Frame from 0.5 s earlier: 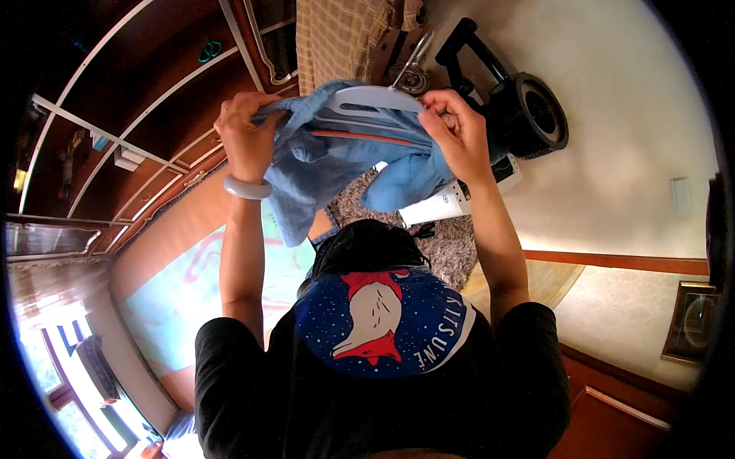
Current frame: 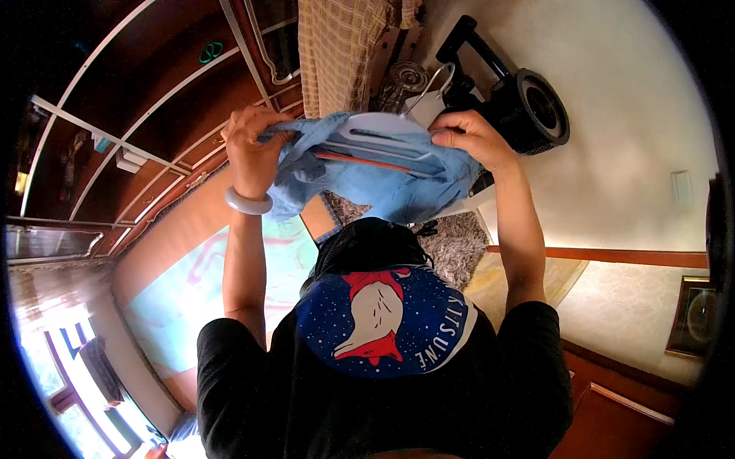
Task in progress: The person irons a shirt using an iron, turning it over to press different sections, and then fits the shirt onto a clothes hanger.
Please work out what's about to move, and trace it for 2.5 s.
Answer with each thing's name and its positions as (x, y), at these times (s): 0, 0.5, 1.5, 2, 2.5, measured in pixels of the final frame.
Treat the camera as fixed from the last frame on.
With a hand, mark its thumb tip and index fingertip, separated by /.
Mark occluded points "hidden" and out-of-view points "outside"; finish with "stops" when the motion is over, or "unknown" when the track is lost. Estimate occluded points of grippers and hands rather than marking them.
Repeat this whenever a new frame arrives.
pale lavender clothes hanger with metal hook: (385, 130) (386, 138) (381, 152) (372, 150) (371, 158)
left hand: (283, 132)/(283, 116) (287, 148)/(291, 132) (290, 149)/(293, 132) (327, 150)/(328, 136) (320, 138)/(315, 147)
right hand: (432, 139)/(429, 135) (431, 128)/(433, 124) (407, 177)/(407, 160) (401, 168)/(391, 143) (399, 169)/(394, 155)

